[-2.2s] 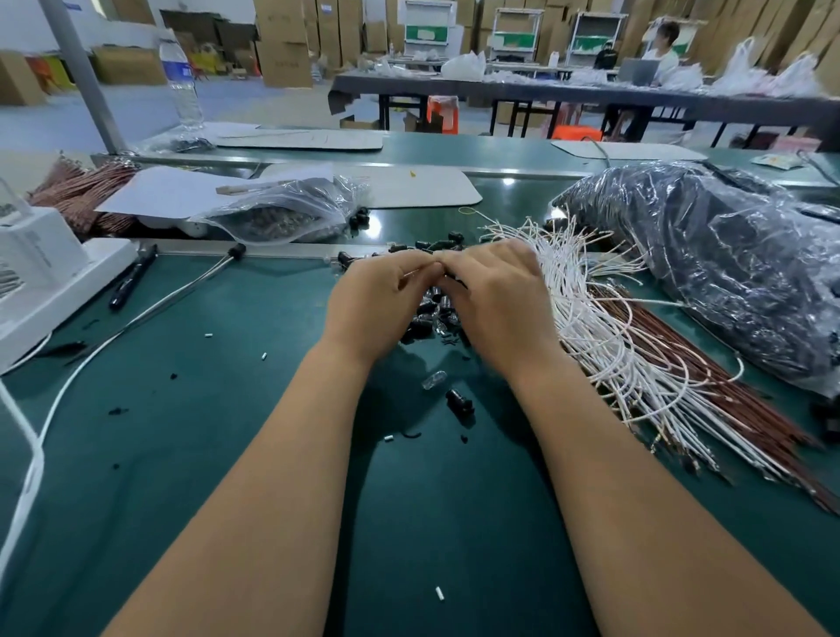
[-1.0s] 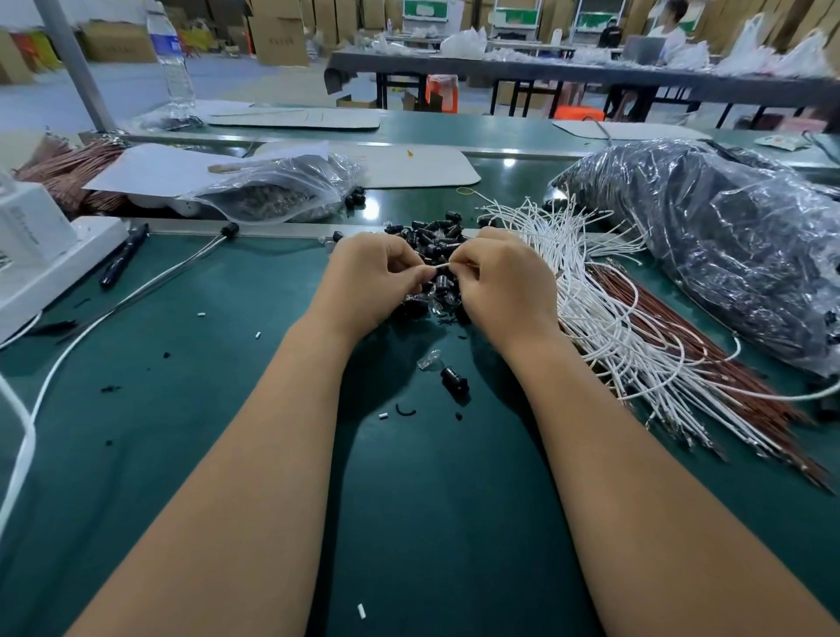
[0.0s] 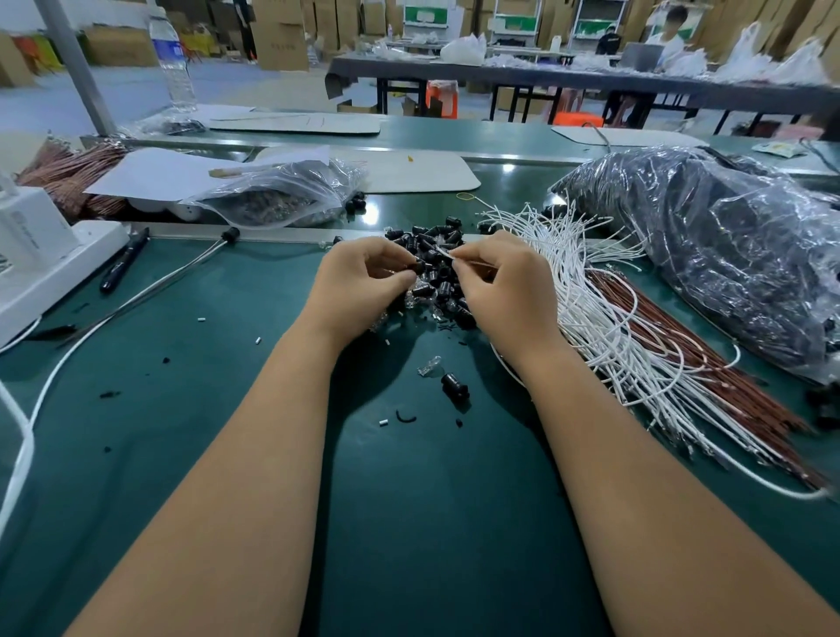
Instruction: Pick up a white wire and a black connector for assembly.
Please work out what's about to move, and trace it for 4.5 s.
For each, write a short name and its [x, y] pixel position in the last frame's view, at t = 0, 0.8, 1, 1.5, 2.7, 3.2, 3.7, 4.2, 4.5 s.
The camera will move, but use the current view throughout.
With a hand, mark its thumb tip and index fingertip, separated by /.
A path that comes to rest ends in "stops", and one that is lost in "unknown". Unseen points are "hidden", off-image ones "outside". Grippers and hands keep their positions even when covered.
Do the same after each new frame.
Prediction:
white wire: [505, 366] [505, 367] [508, 371] [688, 464] [638, 421] [436, 238] [409, 247] [314, 296] [413, 247]
black connector: [415, 267] [427, 263] [426, 262] [438, 263] [435, 262] [485, 243] [460, 254] [452, 246] [456, 252]
left hand: [412, 277]/[414, 266] [416, 270]/[421, 250] [417, 273]/[423, 251] [427, 275]/[426, 246] [423, 264]/[423, 247] [310, 241]/[313, 206] [349, 245]/[368, 240] [422, 252]/[435, 240] [374, 245]/[383, 248]
right hand: [457, 260]/[450, 252] [454, 261]/[444, 257] [449, 264]/[441, 264] [456, 265]/[449, 264] [433, 268]/[432, 257] [485, 245]/[491, 247] [478, 264]/[472, 254] [472, 250]/[465, 241] [455, 251]/[461, 245]

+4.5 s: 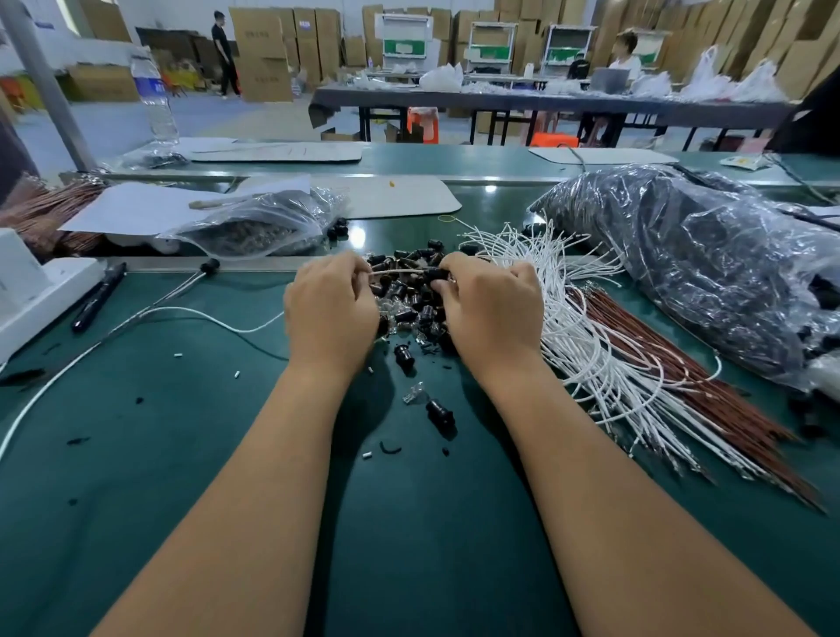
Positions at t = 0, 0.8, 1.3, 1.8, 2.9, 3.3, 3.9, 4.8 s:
white wire: [394, 272] [280, 328] [290, 326] [296, 330] [309, 332] [315, 327] [305, 350] [280, 352]
black connector: [437, 274] [381, 263] [392, 268] [401, 274] [424, 282] [428, 278] stops
left hand: [354, 272]/[364, 274] [367, 262]/[373, 266] [376, 263]/[380, 274] [385, 271]/[391, 293] [407, 279]/[412, 282] [409, 274]/[412, 279] [414, 289]/[418, 286] [420, 282]/[430, 271]
right hand: [436, 274]/[442, 267] [435, 279]/[435, 275] [430, 288]/[430, 277] [444, 284]/[442, 275] [454, 269]/[449, 270] [450, 267]/[446, 271] [446, 270]/[443, 274] [438, 279]/[436, 268]

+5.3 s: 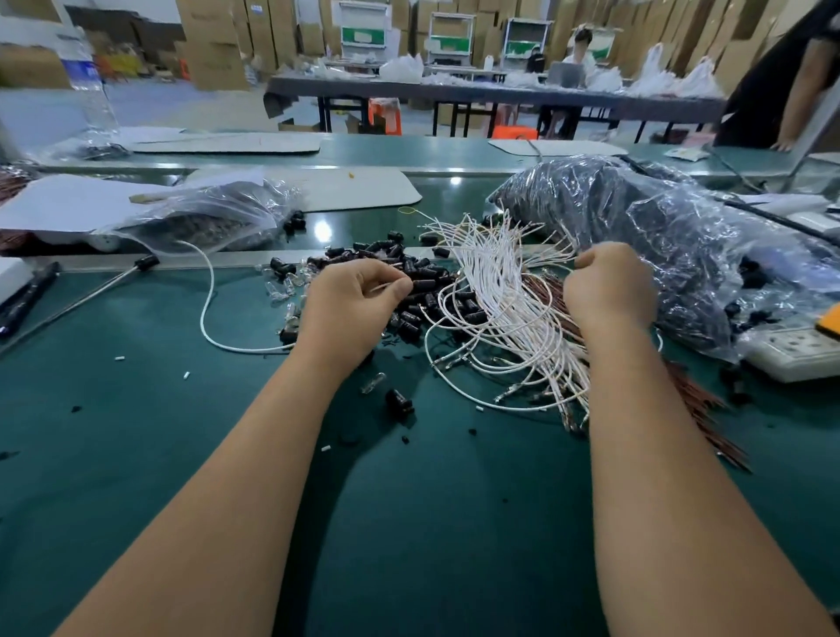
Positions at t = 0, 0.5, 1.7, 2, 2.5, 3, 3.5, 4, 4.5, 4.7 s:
white wire: [278, 349] [296, 343] [248, 346] [239, 345] [229, 344] [230, 344] [232, 341] [302, 278] [235, 338] [236, 339]
black connector: [423, 285] [440, 306] [373, 251] [363, 251] [362, 268] [365, 268] [369, 271] [406, 252] [376, 268] [377, 268]
brown wire: hidden hidden [439, 239] [477, 244] [492, 229] [501, 230] [473, 249] [359, 278] [245, 307] [243, 310]
left hand: [408, 281]/[410, 285] [427, 299]/[429, 304] [353, 251]/[355, 254] [346, 249]/[351, 256] [347, 264]/[353, 278] [350, 264]/[354, 279] [359, 266]/[364, 270] [269, 286]/[273, 259] [359, 270]/[360, 263] [359, 270]/[359, 267]
right hand: [592, 275]/[582, 264] [598, 280]/[592, 278] [383, 255]/[384, 255] [406, 250]/[409, 247] [426, 240]/[429, 240] [434, 240]/[437, 238] [380, 266]/[374, 264] [417, 250]/[409, 251] [389, 260]/[387, 259] [401, 254]/[400, 263]

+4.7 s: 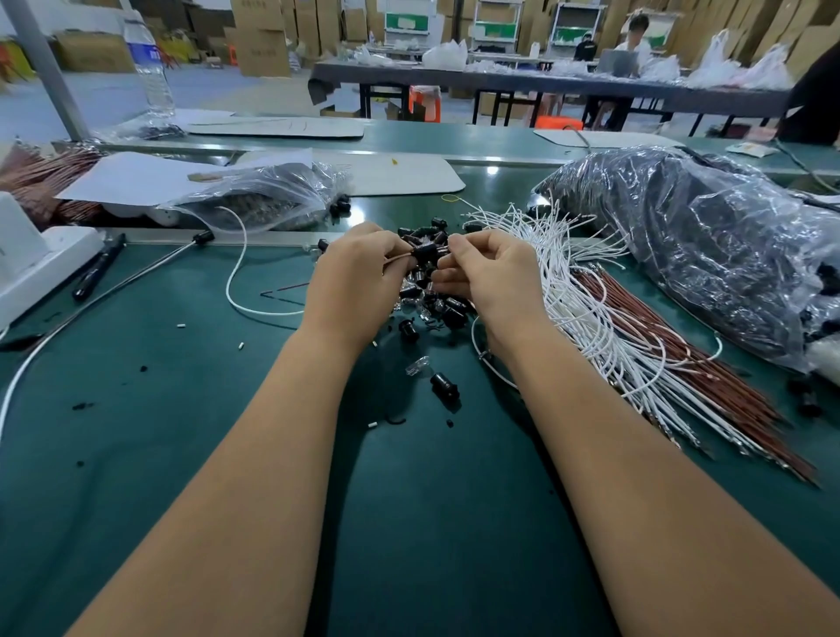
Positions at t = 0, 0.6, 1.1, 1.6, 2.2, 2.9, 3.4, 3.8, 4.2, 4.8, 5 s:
white wire: [289, 314] [289, 316] [291, 317] [292, 316] [293, 318] [265, 323] [264, 328] [281, 324] [289, 325] stops
black connector: [427, 252] [428, 255] [430, 256] [432, 258] [429, 252] [384, 218] [389, 245] [422, 257] [435, 267] stops
brown wire: [297, 286] [297, 302] [294, 314] [292, 319] [290, 322] [256, 326] [252, 329] [268, 327] [277, 324] stops
small clear plastic insert: hidden hidden hidden hidden hidden hidden hidden [441, 251] [458, 241] [449, 250] [447, 255]
left hand: [408, 254]/[408, 251] [406, 258]/[413, 267] [414, 265]/[418, 273] [415, 266]/[417, 276] [414, 258]/[416, 269] [372, 237]/[385, 240] [379, 252]/[385, 258] [415, 269]/[412, 278] [425, 272]/[433, 285] stops
right hand: [451, 240]/[450, 249] [452, 252]/[449, 247] [452, 251]/[450, 251] [449, 252]/[447, 252] [441, 260]/[431, 251] [434, 256]/[426, 244] [415, 299]/[403, 293] [444, 252]/[442, 247] [461, 235]/[458, 252] [446, 251]/[446, 254] [453, 247]/[445, 258]

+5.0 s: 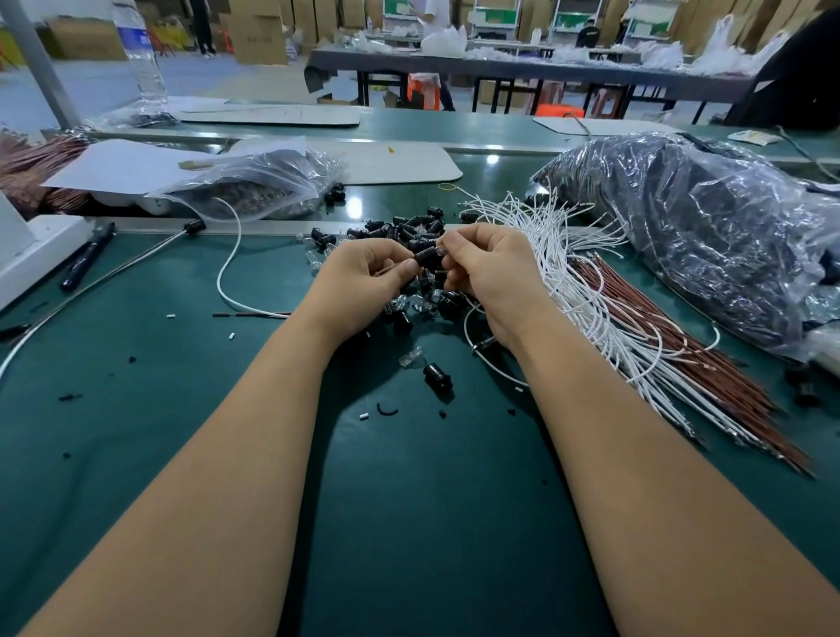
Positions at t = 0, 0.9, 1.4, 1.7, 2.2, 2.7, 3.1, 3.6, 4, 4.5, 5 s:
white wire: [277, 315] [280, 311] [263, 312] [253, 307] [255, 297] [269, 304] [274, 305] [278, 298] [284, 301] [272, 305] [274, 297]
black connector: [428, 256] [434, 257] [397, 221] [380, 211] [381, 203] [405, 244] [415, 248] [420, 247] [421, 253] [415, 239] [410, 251]
brown wire: [265, 315] [268, 314] [258, 317] [245, 319] [252, 313] [259, 306] [267, 310] [271, 315] [273, 314] [256, 318] [255, 319]
small clear plastic insert: [440, 244] [449, 244] [450, 227] [427, 229] [399, 236] [417, 234] [423, 235] [435, 236] [430, 243] [431, 231] [440, 237]
left hand: [415, 264]/[420, 273] [420, 260]/[422, 263] [386, 237]/[398, 234] [378, 222]/[384, 214] [378, 213]/[385, 204] [405, 252]/[406, 231] [411, 251]/[413, 234] [411, 248]/[410, 235] [418, 255]/[418, 250] [402, 253]/[402, 254] [398, 261]/[399, 253]
right hand: [445, 236]/[438, 247] [452, 237]/[446, 252] [464, 220]/[452, 228] [440, 230]/[422, 227] [393, 241]/[407, 241] [414, 244]/[408, 255] [420, 242]/[420, 242] [429, 243]/[432, 241] [420, 251]/[424, 254] [435, 237]/[430, 231] [448, 233]/[444, 244]

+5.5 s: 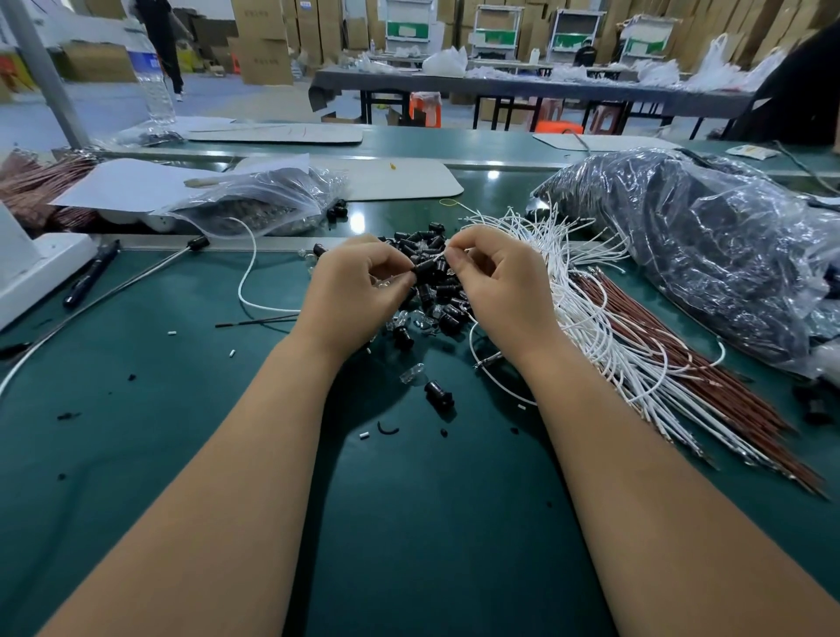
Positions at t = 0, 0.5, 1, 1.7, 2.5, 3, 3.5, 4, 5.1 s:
white wire: [285, 310] [288, 315] [286, 323] [288, 325] [274, 327] [279, 330] [281, 329] [281, 327] [271, 328]
black connector: [424, 267] [427, 267] [425, 268] [429, 269] [428, 260] [409, 245] [424, 264] [432, 273] [426, 275]
brown wire: [273, 320] [275, 332] [269, 339] [269, 344] [258, 348] [266, 344] [265, 347] [264, 348] [253, 346]
left hand: [411, 275]/[411, 270] [418, 279]/[412, 281] [414, 281]/[409, 283] [416, 279]/[415, 281] [411, 272]/[422, 261] [392, 258]/[403, 263] [405, 264]/[409, 275] [420, 276]/[419, 278] [417, 276]/[412, 280]
right hand: [449, 249]/[445, 262] [447, 250]/[444, 262] [445, 256]/[443, 267] [445, 261]/[441, 268] [427, 272]/[423, 258] [454, 240]/[458, 255] [451, 244]/[447, 256] [446, 249]/[448, 258] [438, 263]/[450, 273]

